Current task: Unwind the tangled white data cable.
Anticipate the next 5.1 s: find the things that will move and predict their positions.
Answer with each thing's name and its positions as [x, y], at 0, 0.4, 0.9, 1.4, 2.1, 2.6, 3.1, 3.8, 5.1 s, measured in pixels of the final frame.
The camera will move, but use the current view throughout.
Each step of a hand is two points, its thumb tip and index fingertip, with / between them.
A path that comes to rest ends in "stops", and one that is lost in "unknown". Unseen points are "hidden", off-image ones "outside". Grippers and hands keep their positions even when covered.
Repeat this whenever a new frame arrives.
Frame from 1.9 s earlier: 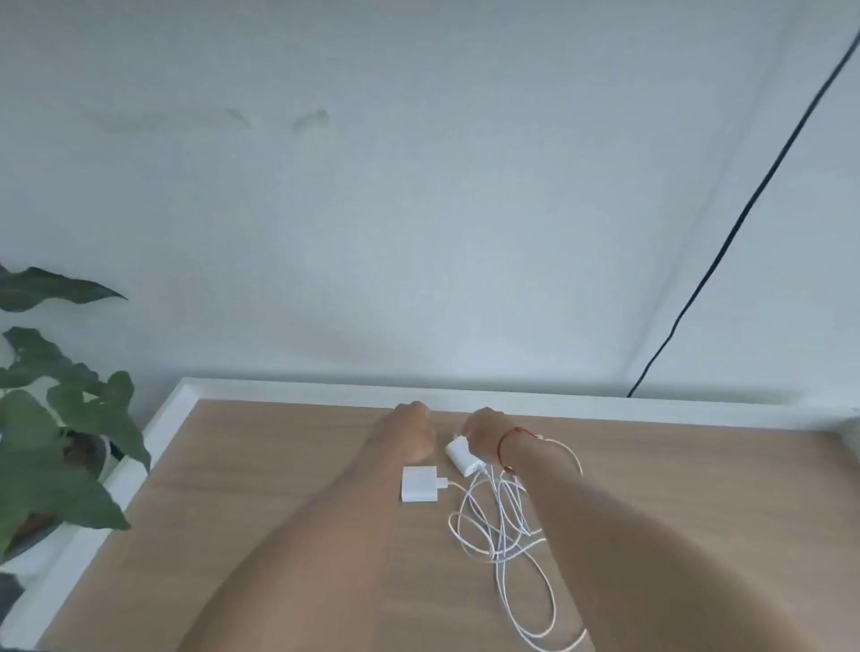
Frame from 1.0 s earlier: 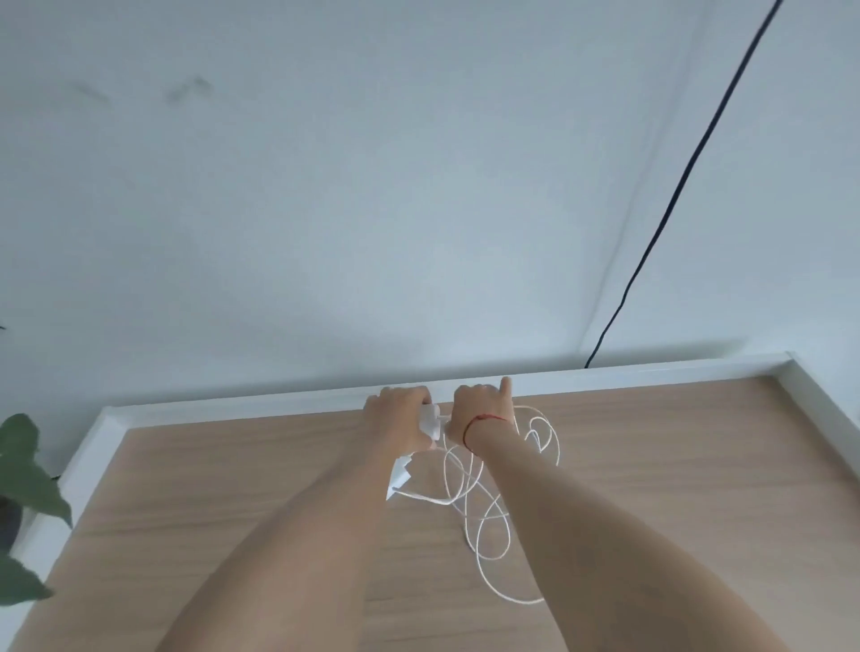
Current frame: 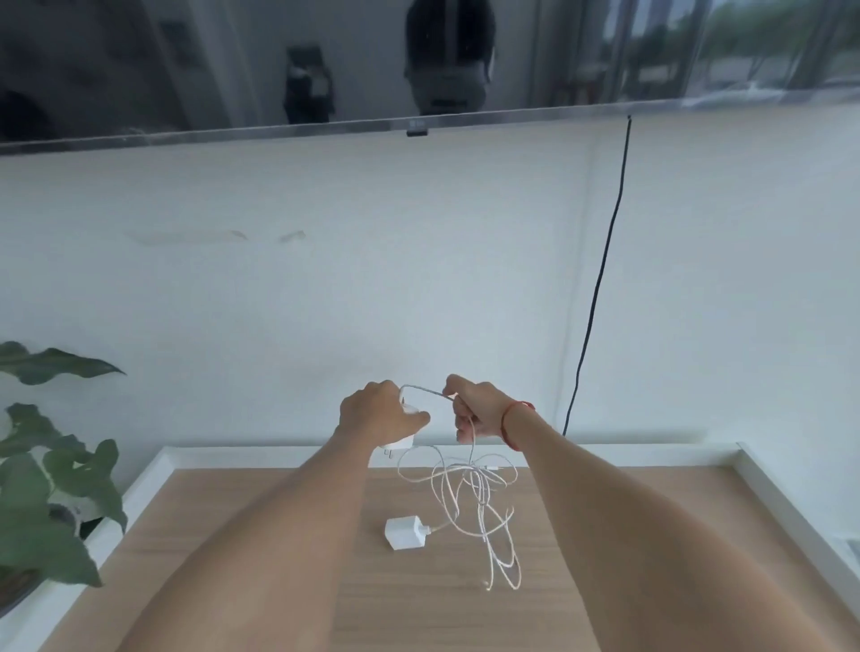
large white charger with long cable: [408, 428] [385, 444] [375, 468] [368, 456] [389, 471] [395, 457] [401, 433] [386, 489] [395, 466]
small white charger with short cable: [406, 532] [442, 538] [441, 536] [449, 540] [444, 548] [423, 535] [422, 500] [459, 491] [452, 516]
left hand: [419, 411]/[394, 401] [419, 413]/[403, 428] [390, 407]/[385, 429] [383, 359]/[386, 388] [429, 400]/[410, 399] [430, 370]/[424, 393] [426, 325]/[425, 355] [422, 411]/[416, 408] [430, 382]/[433, 377]
right hand: [447, 396]/[465, 405] [455, 406]/[439, 414] [417, 385]/[410, 392] [452, 424]/[462, 432] [456, 345]/[452, 370] [459, 312]/[448, 357] [420, 418]/[421, 419] [447, 343]/[445, 363] [451, 369]/[450, 389]

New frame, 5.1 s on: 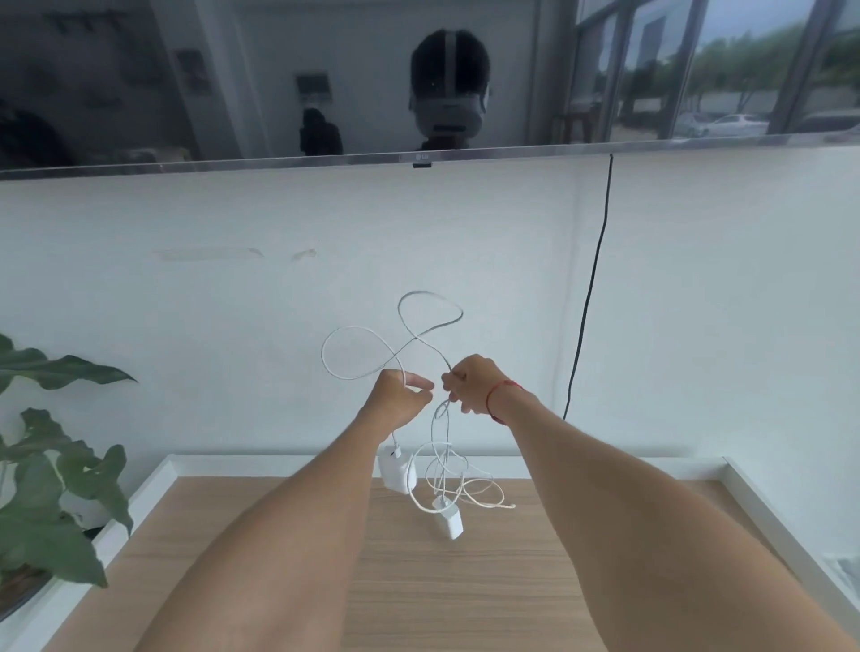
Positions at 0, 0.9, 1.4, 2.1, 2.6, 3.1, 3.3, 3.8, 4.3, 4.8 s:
large white charger with long cable: [396, 468] [399, 497] [404, 488] [372, 492] [407, 503] [396, 530] [392, 498] [414, 480] [432, 478] [421, 416]
small white charger with short cable: [449, 518] [477, 515] [471, 538] [434, 509] [458, 536] [459, 535] [456, 542] stops
left hand: [430, 391]/[433, 386] [430, 433]/[421, 431] [443, 384]/[445, 410] [425, 426]/[424, 425] [445, 427]/[439, 436] [415, 453]/[409, 449] [429, 427]/[407, 433] [459, 399]/[453, 397] [468, 396]/[463, 403] [449, 319]/[448, 323]
right hand: [450, 379]/[448, 397] [481, 310]/[471, 335] [465, 357]/[448, 380] [443, 369]/[443, 392] [465, 314]/[459, 342] [512, 227]/[501, 255] [494, 220]/[487, 260] [471, 233]/[457, 258] [495, 232]/[471, 256] [472, 362]/[468, 367]

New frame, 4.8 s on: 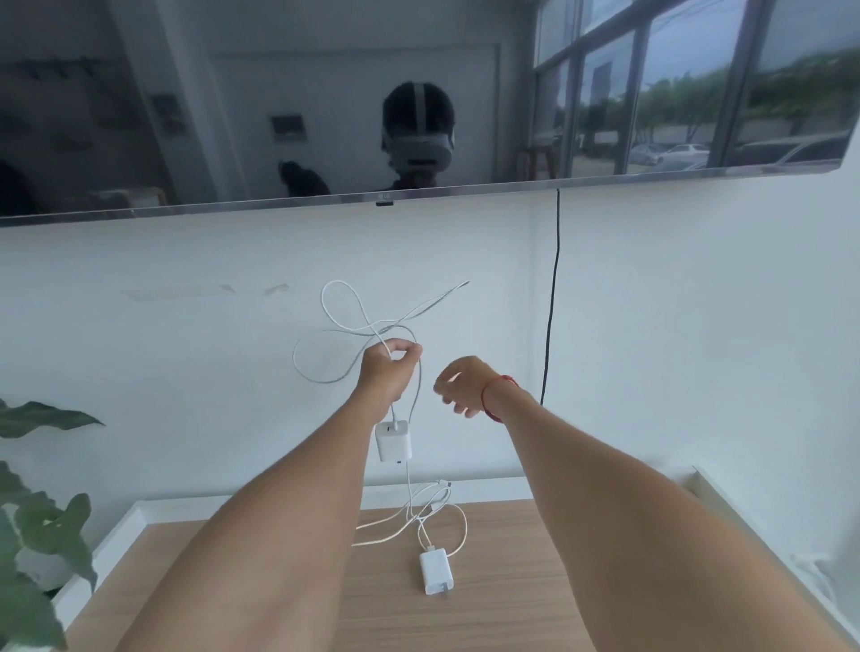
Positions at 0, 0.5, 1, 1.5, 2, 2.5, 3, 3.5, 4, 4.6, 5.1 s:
large white charger with long cable: [394, 441] [364, 459] [389, 453] [389, 461] [388, 461] [383, 500] [356, 521] [375, 490] [384, 487] [409, 565] [528, 566]
small white charger with short cable: [437, 571] [441, 569] [437, 569] [433, 565] [433, 566] [436, 560] [428, 556] stops
left hand: [417, 345]/[416, 349] [421, 378]/[410, 371] [415, 351]/[413, 373] [408, 350]/[394, 376] [410, 377]/[407, 384] [414, 432]/[401, 443] [398, 447]/[377, 446] [424, 377]/[420, 406] [407, 396]/[404, 410] [449, 484]/[443, 514] [480, 563]/[472, 594]
right hand: [441, 385]/[438, 391] [438, 283]/[425, 318] [446, 332]/[430, 345] [406, 373]/[417, 374] [411, 402]/[409, 416] [435, 321]/[424, 327] [471, 254]/[458, 261] [421, 338]/[415, 354] [404, 402]/[411, 414] [538, 456]/[535, 474] [642, 574]/[656, 572]

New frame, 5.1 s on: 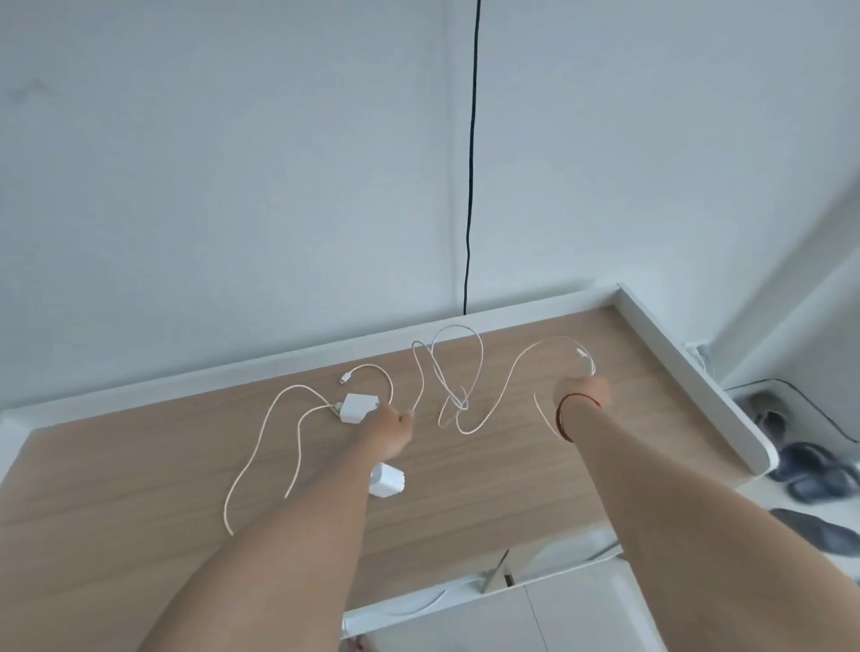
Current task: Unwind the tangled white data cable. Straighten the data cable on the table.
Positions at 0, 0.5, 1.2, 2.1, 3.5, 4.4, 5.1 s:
large white charger with long cable: [457, 403] [455, 419] [460, 415] [380, 506] [188, 546] [213, 541] [289, 529]
left hand: [408, 410]/[403, 437] [431, 407]/[431, 431] [402, 442]/[410, 437] [294, 519]/[299, 480] outside/[24, 585] [157, 567]/[171, 564] [139, 566]/[151, 556]
right hand: [564, 392]/[576, 388] [454, 350]/[447, 375] [518, 401]/[521, 392] [328, 476]/[339, 491] [84, 560]/[81, 607] [216, 531]/[239, 543] [309, 503]/[312, 516]

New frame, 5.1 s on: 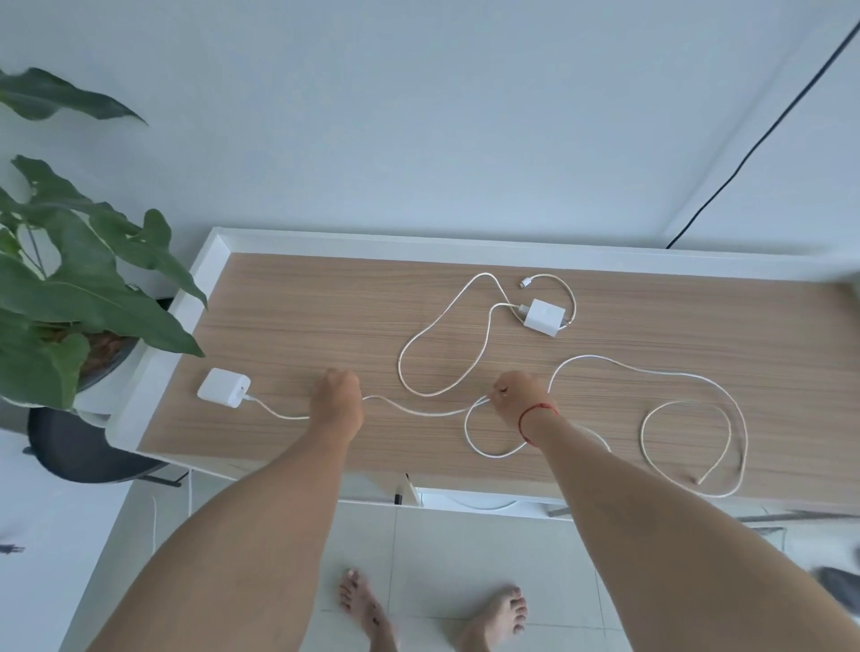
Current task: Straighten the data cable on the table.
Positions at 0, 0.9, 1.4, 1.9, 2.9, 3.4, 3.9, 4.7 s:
large white charger with long cable: [473, 407] [456, 402] [529, 399] [527, 425] [565, 375] [610, 388] [595, 358] [600, 398]
left hand: [341, 396]/[346, 391] [435, 409]/[437, 423] [407, 399]/[408, 392] [515, 390]/[498, 399] [463, 369]/[465, 368] [574, 379]/[569, 366] [656, 373]/[652, 382] [712, 355]/[709, 370]
right hand: [495, 390]/[494, 403] [465, 395]/[473, 398] [576, 414]/[589, 409] [564, 387]/[578, 364] [691, 408]/[689, 416] [680, 391]/[696, 416] [698, 381]/[710, 388] [748, 349]/[745, 363]

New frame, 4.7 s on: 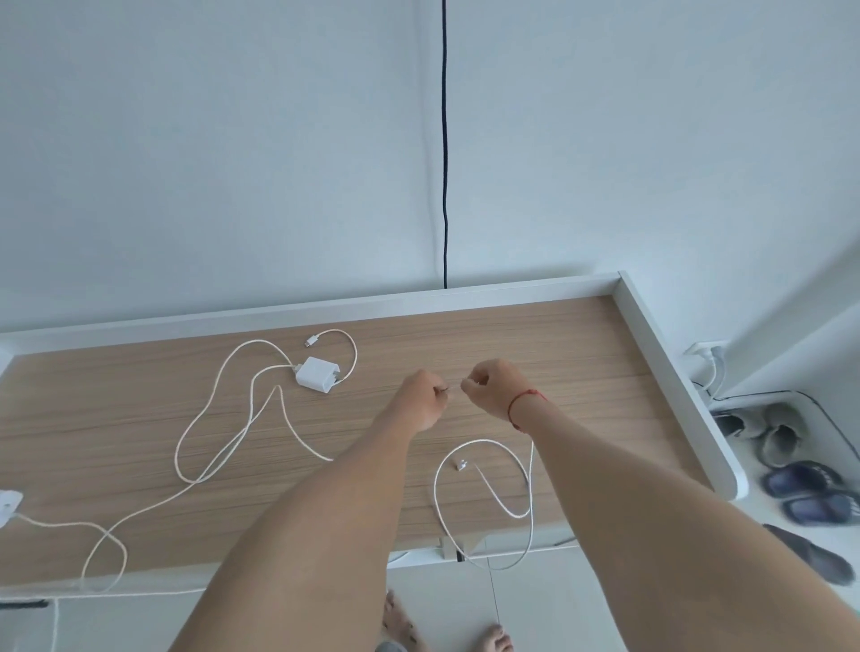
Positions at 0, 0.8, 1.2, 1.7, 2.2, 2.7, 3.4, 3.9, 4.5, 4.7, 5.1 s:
large white charger with long cable: [322, 457] [309, 443] [413, 389] [438, 399] [425, 411] [425, 411] [245, 476] [226, 469] stops
left hand: [445, 392]/[445, 406] [502, 330]/[501, 341] [478, 369]/[477, 380] [523, 386]/[523, 387] [444, 359]/[439, 363] [95, 474]/[93, 468] outside outside [34, 416]/[45, 410] [116, 378]/[113, 389] [259, 369]/[259, 380]
right hand: [466, 382]/[469, 395] [520, 332]/[531, 344] [587, 347]/[594, 359] [630, 360]/[610, 356] [515, 332]/[509, 328] [187, 436]/[193, 425] [45, 531]/[64, 516] [22, 486]/[37, 481] [107, 415]/[117, 398] [189, 382]/[194, 367] [307, 378]/[313, 357]

